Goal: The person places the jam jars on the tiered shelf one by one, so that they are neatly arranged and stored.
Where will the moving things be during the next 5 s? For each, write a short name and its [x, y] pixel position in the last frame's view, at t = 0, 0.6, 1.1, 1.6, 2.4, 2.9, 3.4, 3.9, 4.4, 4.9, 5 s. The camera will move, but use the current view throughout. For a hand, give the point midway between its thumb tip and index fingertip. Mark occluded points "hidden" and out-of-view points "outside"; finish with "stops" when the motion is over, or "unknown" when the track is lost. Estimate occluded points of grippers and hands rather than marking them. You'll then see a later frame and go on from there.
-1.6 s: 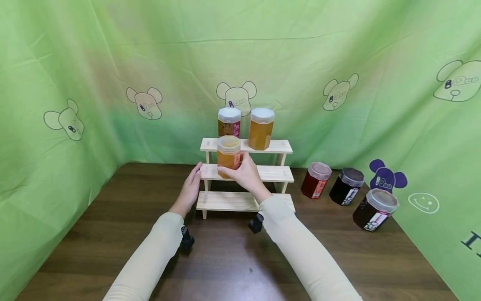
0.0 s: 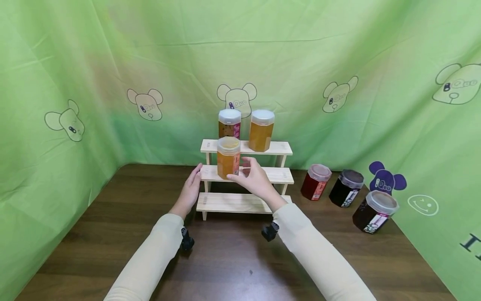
right hand: [248, 166] [270, 172] [310, 175] [356, 179] [400, 194] [392, 203] unknown

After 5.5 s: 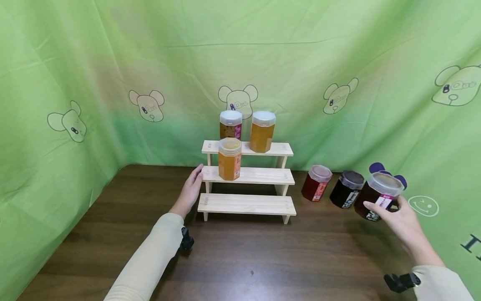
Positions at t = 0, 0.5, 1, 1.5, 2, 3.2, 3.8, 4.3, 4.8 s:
dark red jam jar with pink and white label: [378, 196] [362, 187] [335, 179] [308, 174] [283, 168] [265, 164] [264, 162] stops
right hand: [389, 198] [372, 187] [346, 179] [318, 172] [295, 169] [278, 164] [276, 164] stops

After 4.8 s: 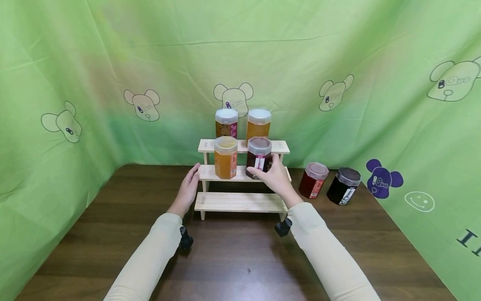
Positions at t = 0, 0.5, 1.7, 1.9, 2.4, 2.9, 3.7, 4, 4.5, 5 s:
right hand: [270, 161] [271, 161] [312, 160] [321, 158] [332, 161] [326, 171] [321, 181] stops

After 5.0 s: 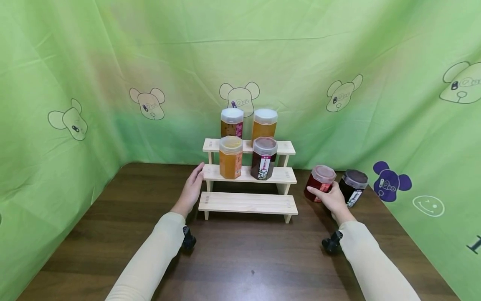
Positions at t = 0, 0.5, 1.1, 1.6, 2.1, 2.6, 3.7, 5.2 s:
bright red jam jar: [320, 181] [320, 180] [321, 173] [317, 174] [301, 181] [279, 186] [234, 190] [230, 190]

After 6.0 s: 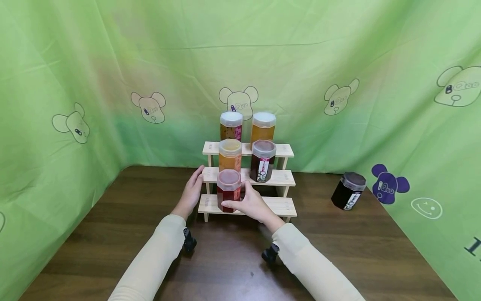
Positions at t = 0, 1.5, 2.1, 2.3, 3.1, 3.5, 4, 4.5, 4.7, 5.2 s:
right hand: [242, 195] [259, 189] [290, 183] [305, 179] [358, 162] [368, 169] [366, 180] [356, 191] stops

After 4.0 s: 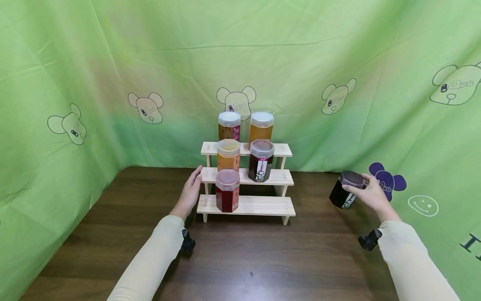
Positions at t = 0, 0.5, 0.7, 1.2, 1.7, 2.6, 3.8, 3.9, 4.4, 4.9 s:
black jam jar: [346, 190] [346, 190] [346, 190] [347, 189] [347, 190] [345, 187] [333, 182] [331, 184] [310, 188] [286, 192]
right hand: [363, 179] [354, 190] [353, 191] [354, 192] [354, 191] [354, 186] [344, 183] [341, 182] [319, 185] [294, 191]

